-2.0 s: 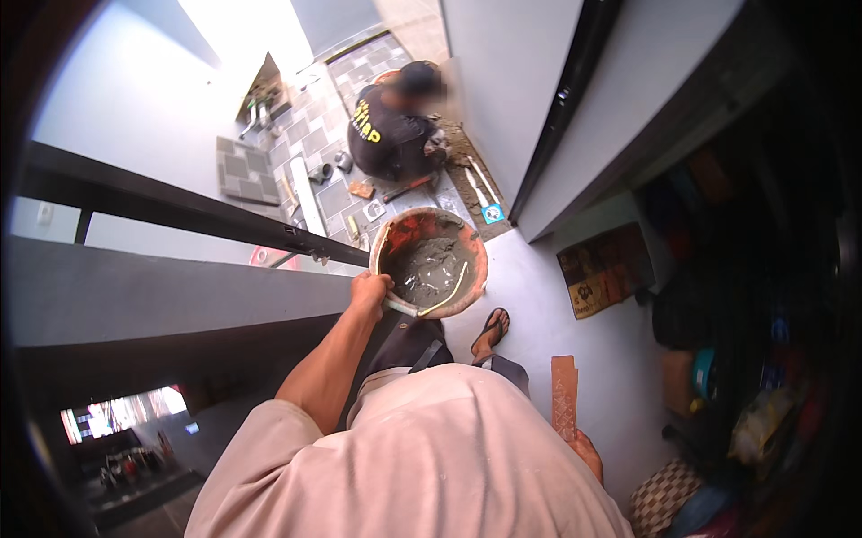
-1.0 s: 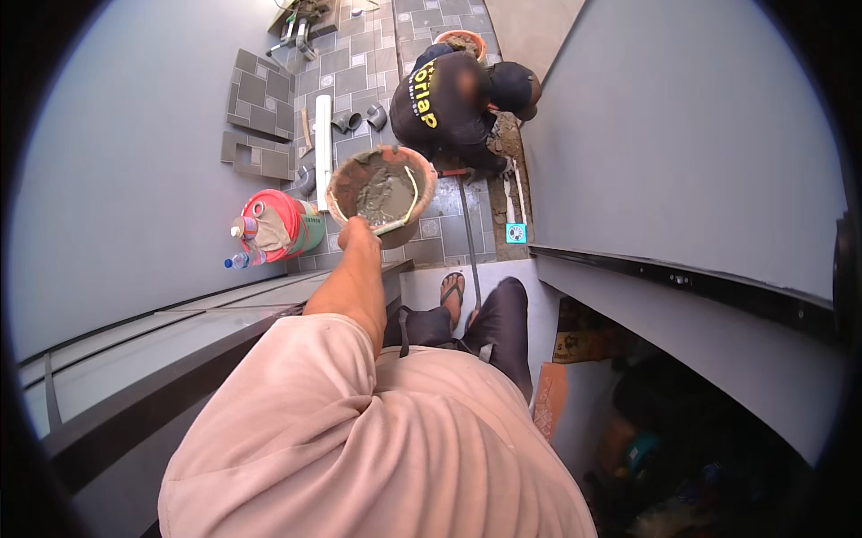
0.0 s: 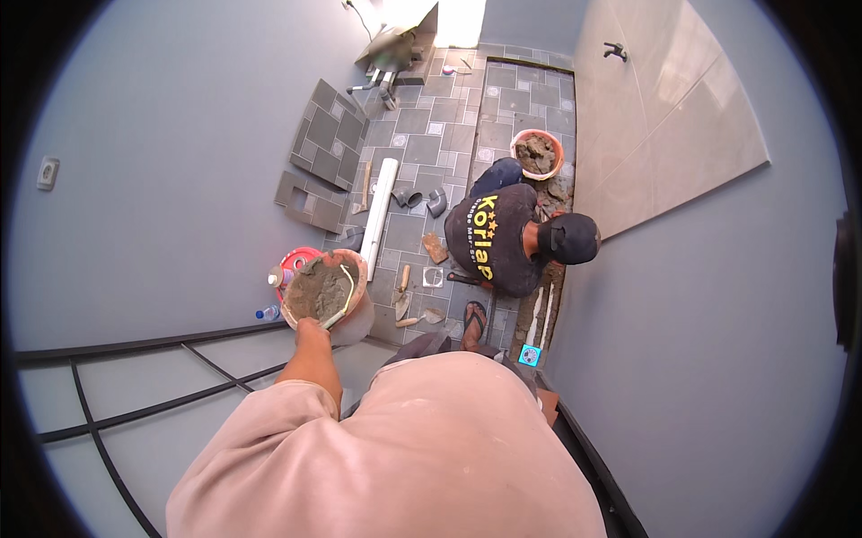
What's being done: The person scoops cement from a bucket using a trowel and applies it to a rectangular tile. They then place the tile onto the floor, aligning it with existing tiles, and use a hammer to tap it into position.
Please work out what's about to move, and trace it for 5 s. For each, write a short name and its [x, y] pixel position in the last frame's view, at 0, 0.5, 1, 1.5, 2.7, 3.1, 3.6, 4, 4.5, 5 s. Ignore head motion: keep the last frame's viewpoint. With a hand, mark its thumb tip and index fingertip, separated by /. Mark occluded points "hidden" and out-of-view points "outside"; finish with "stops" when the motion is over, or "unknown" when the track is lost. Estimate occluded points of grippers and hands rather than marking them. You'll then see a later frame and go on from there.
orange bucket of wet cement: [325, 292] [305, 274] [312, 206] [331, 123] [462, 53] [446, 73] [436, 78] stops
bunch of terracotta-backed tile strips: [547, 405] [559, 354] [510, 205] [465, 69] [516, 12] [488, 42] [462, 54] [459, 54] [462, 52] [473, 49]
left hand: [316, 316]/[316, 317] [288, 300]/[288, 303] [293, 243]/[294, 245] [304, 166]/[302, 165] [431, 73]/[431, 72] [417, 91]/[418, 89] [407, 98]/[405, 99] [400, 102]/[398, 104] [399, 103]/[396, 106] [398, 102]/[392, 108]
right hand: [521, 389]/[525, 366] [537, 386]/[542, 362] [514, 339]/[525, 323] [493, 189]/[505, 197] [525, 83]/[529, 89] [496, 97]/[502, 101] [465, 108]/[472, 109] [454, 110]/[462, 110] [451, 110]/[462, 109] [460, 114]/[471, 115]

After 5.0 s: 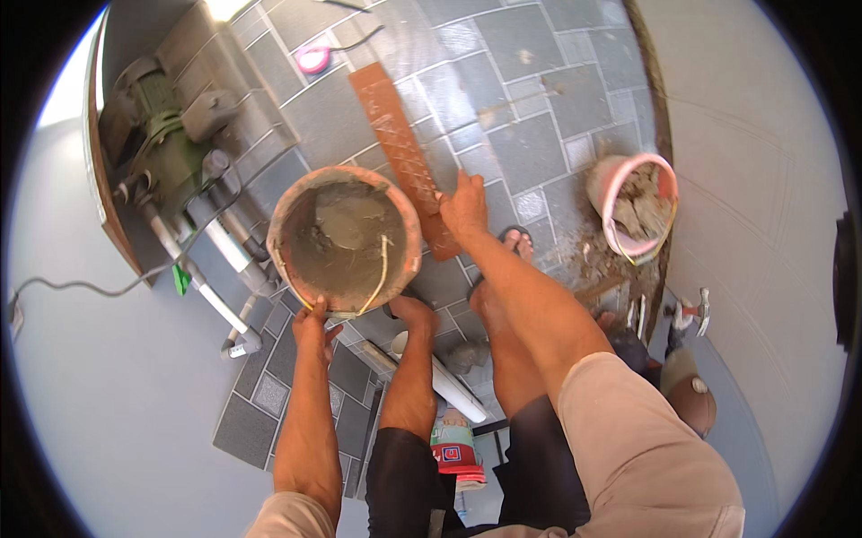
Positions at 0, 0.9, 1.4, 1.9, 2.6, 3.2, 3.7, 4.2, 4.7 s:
bunch of terracotta-backed tile strips: [405, 159] [417, 174] stops
left hand: [322, 299]/[322, 304] outside outside outside unknown
right hand: [441, 198]/[460, 175] [584, 468]/[585, 454] [638, 487]/[621, 443] [653, 400]/[647, 390] unknown

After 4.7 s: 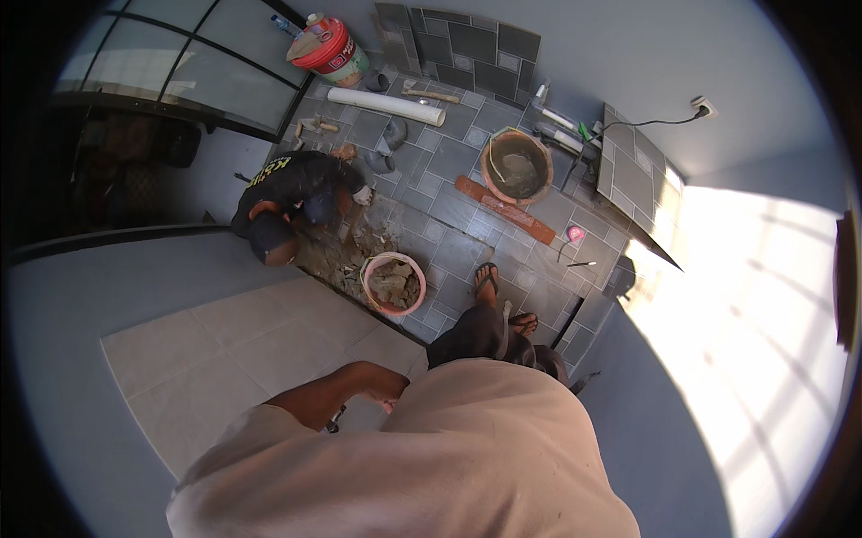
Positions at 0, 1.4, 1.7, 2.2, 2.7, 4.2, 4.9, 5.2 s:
left hand: [411, 406]/[414, 409] [501, 285]/[501, 290] [492, 268]/[492, 272] [476, 231]/[456, 234] [429, 191]/[413, 186] [417, 181]/[402, 174] [422, 184]/[409, 179] [423, 185]/[408, 179]
right hand: [570, 442]/[566, 443] [547, 323]/[549, 320] [545, 298]/[548, 293] [509, 240]/[513, 228] [510, 240]/[517, 227] [408, 131]/[406, 127] [341, 138]/[333, 133] [334, 136]/[334, 133]

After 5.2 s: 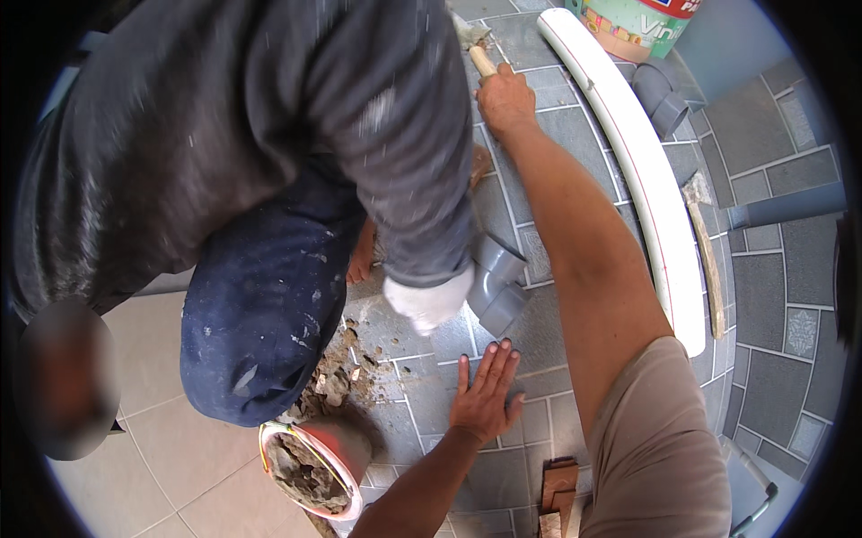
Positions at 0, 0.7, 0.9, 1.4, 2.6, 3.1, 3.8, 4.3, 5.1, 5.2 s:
wooden-handled trowel: [475, 47] [533, 138] [667, 296] outside outside outside outside stops
white cigarette: hidden hidden hidden hidden [454, 514] outside outside outside outside outside
left hand: [519, 395]/[513, 353] [520, 389]/[512, 347] [524, 386]/[518, 345] [535, 380]/[529, 336] [460, 526]/[463, 503] outside outside outside stops
right hand: [481, 93]/[485, 86] [542, 104]/[530, 100] [612, 306]/[617, 285] outside outside [468, 537]/[465, 531] [478, 537]/[479, 529] [469, 527]/[484, 521] [463, 534]/[476, 529] [465, 531]/[478, 525]

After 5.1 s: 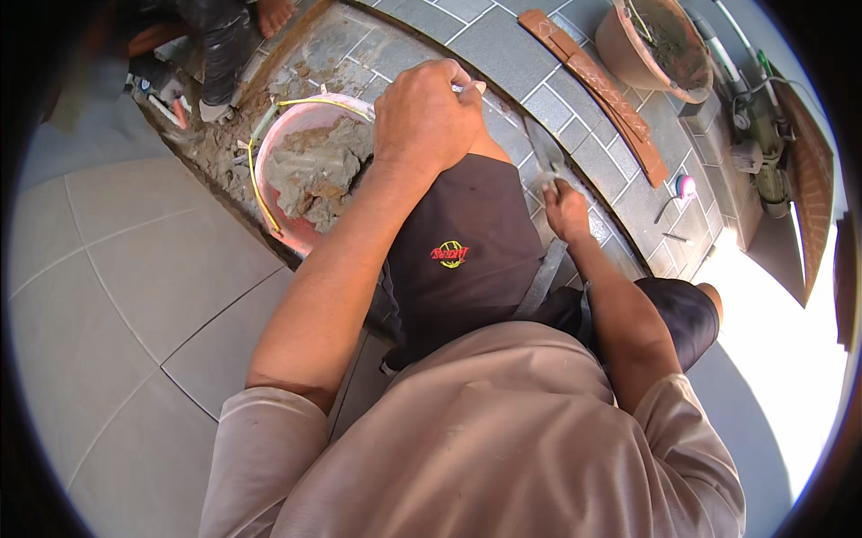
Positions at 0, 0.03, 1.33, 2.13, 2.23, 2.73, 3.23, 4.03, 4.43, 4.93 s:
wooden-handled trowel: [547, 157] [544, 149] [518, 113] [528, 122] [512, 131] [524, 131] [538, 143] [610, 228] stops
white cigarette: [466, 87] [472, 86] [451, 96] [455, 94] [446, 96] [451, 94] [447, 93] hidden hidden hidden
left hand: [476, 89]/[460, 88] [478, 89]/[463, 90] [448, 99]/[439, 96] [449, 97]/[441, 92] [447, 99]/[438, 94] [451, 96]/[443, 90] [455, 98]/[444, 93] [497, 55]/[475, 54] [522, 62]/[501, 57] [501, 61]/[476, 56]
right hand: [548, 191]/[555, 186] [545, 184]/[552, 178] [527, 150]/[538, 143] [529, 154]/[540, 149] [523, 155]/[532, 148] [539, 160]/[550, 152] [553, 181]/[564, 174] [600, 253]/[603, 254] stops

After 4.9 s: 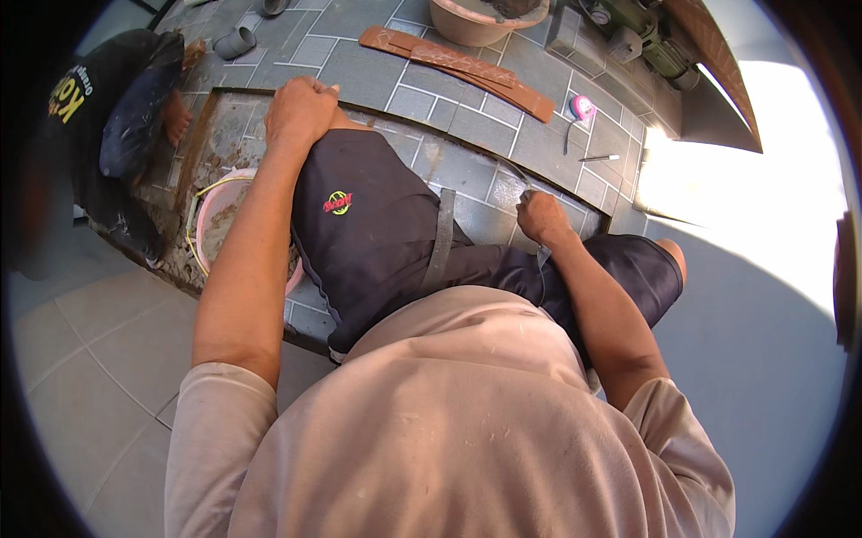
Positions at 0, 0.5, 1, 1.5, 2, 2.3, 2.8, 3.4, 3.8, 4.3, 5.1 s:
wooden-handled trowel: [519, 180] [545, 218] [574, 225] [556, 210] [518, 196] [449, 180] [512, 197] [571, 219] [588, 241] [651, 209] [592, 142]
left hand: [336, 86]/[321, 91] [328, 84]/[314, 88] [346, 73]/[329, 74] [365, 71]/[347, 71] [378, 72]/[360, 72] [343, 81]/[326, 84] [357, 78]/[339, 78] [366, 73]/[347, 74] [369, 71]/[350, 71] [366, 57]/[350, 65] [331, 184]/[308, 152]
right hand: [521, 208]/[526, 208] [537, 214]/[531, 209] [563, 225]/[556, 227] [553, 219]/[545, 218] [499, 199]/[495, 203] [444, 205]/[451, 210] [505, 214]/[497, 219] [537, 224]/[546, 221] [537, 225]/[551, 227] [636, 210]/[632, 208] [583, 154]/[593, 155]

